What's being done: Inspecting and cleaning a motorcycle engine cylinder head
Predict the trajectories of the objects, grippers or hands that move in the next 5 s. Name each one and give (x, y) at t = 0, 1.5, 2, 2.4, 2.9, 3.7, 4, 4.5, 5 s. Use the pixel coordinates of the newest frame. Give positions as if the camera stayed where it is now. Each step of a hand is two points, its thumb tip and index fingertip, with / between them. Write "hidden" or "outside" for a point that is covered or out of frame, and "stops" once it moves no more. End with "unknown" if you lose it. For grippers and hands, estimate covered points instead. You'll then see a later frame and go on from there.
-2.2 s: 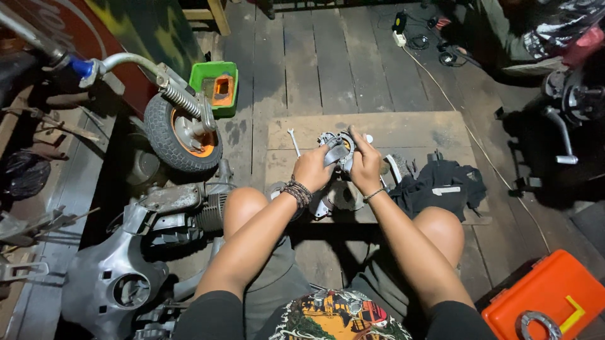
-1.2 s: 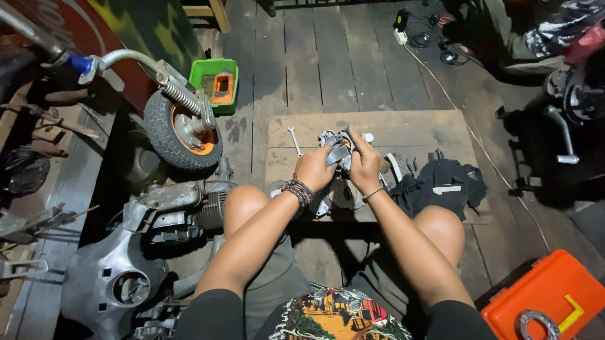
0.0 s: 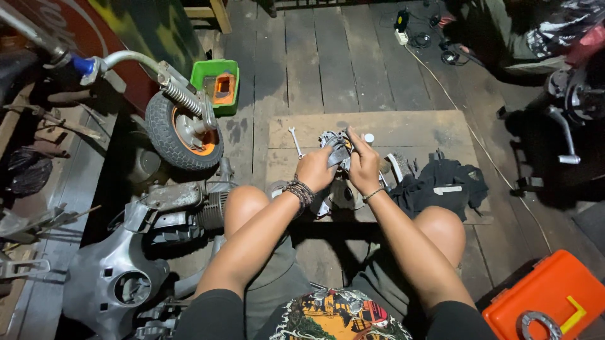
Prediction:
grey curved metal brake shoe: (337, 155) (325, 153) (324, 152) (323, 154) (329, 153) (321, 155) (320, 155) (329, 152) (321, 154)
left hand: (334, 166)/(331, 158) (323, 162)/(321, 148) (323, 164)/(321, 146) (323, 163)/(321, 146) (325, 168)/(324, 147) (322, 162)/(320, 149) (320, 162)/(321, 147) (325, 166)/(324, 149) (318, 160)/(319, 146)
right hand: (357, 151)/(347, 130) (337, 155)/(324, 139) (339, 155)/(328, 138) (336, 160)/(321, 144) (345, 151)/(334, 133) (332, 159)/(320, 143) (328, 161)/(318, 146) (343, 150)/(333, 132) (331, 159)/(321, 144)

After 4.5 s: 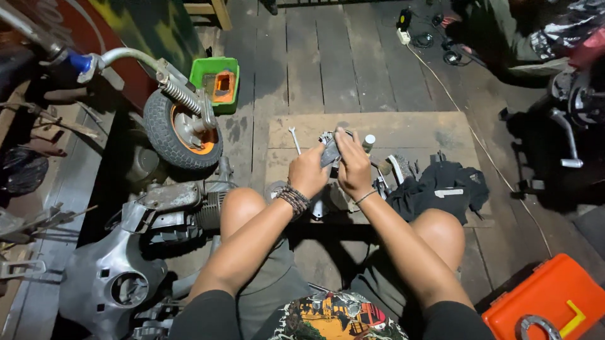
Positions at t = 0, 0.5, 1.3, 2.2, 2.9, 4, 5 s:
right hand: (344, 151)/(334, 133) (332, 161)/(321, 144) (339, 155)/(330, 137) (340, 157)/(331, 138) (338, 157)/(328, 139) (329, 160)/(320, 145) (333, 159)/(323, 141)

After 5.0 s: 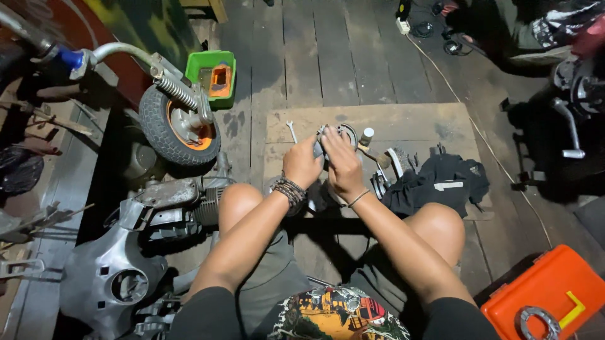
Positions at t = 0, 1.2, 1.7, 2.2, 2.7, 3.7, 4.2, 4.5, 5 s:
grey curved metal brake shoe: (320, 148) (328, 143) (321, 149) (329, 146) (321, 150) (319, 147) (323, 147) (323, 136) (315, 134)
small dark piece of sandpaper: hidden (340, 121) (339, 122) (337, 123) hidden hidden hidden (341, 122) (352, 124)
left hand: (319, 158)/(317, 141) (324, 156)/(323, 139) (321, 157)/(320, 140) (326, 160)/(323, 143) (323, 157)/(321, 148) (320, 155)/(316, 146) (324, 158)/(320, 146) (318, 152)/(315, 133) (323, 142)/(313, 139)
right hand: (330, 153)/(320, 136) (350, 140)/(340, 119) (333, 152)/(320, 136) (348, 145)/(337, 123) (335, 155)/(321, 137) (332, 153)/(319, 136) (338, 146)/(328, 128) (356, 136)/(343, 120) (360, 141)/(354, 119)

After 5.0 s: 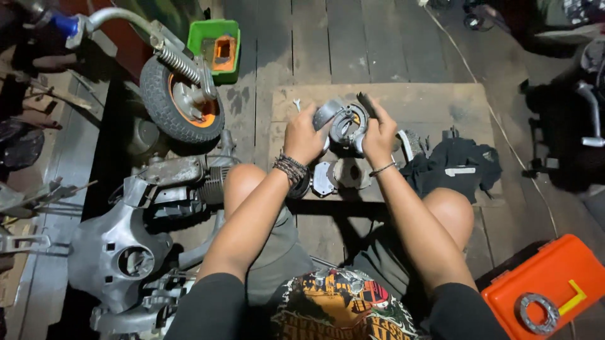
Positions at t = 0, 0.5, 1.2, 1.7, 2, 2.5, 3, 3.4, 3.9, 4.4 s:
grey curved metal brake shoe: (326, 113) (331, 120) (330, 125) (325, 125) (331, 132) (328, 133) (328, 131) (322, 132) (332, 131) (324, 130)
small dark piece of sandpaper: (365, 103) (363, 106) (362, 106) (349, 107) (343, 111) hidden hidden hidden (341, 108) hidden
left hand: (334, 122)/(323, 118) (337, 131)/(328, 120) (337, 139)/(329, 125) (335, 138)/(323, 126) (337, 144)/(331, 132) (335, 140)/(329, 137) (335, 139)/(329, 135) (332, 138)/(325, 131) (340, 140)/(333, 134) (334, 139)/(323, 135)
right hand: (372, 121)/(367, 98) (367, 122)/(361, 100) (368, 123)/(358, 99) (361, 127)/(348, 103) (355, 131)/(341, 107) (343, 132)/(332, 114) (350, 128)/(338, 108) (338, 135)/(325, 118) (350, 124)/(341, 105) (338, 132)/(327, 115)

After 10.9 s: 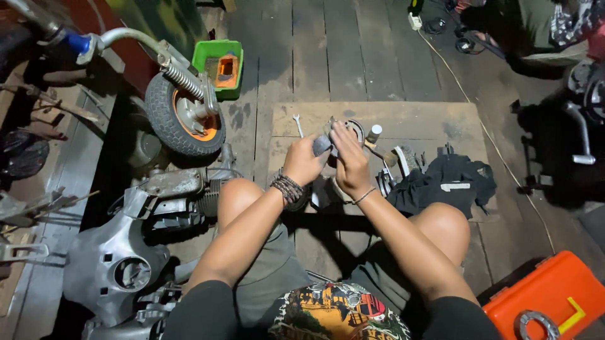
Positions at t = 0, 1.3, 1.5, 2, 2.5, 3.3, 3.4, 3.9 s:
right hand: (339, 147)/(329, 130) (343, 150)/(329, 130) (348, 143)/(338, 124) (341, 148)/(327, 131) (346, 143)/(334, 126) (342, 147)/(328, 129) (350, 143)/(339, 123) (344, 146)/(331, 127)

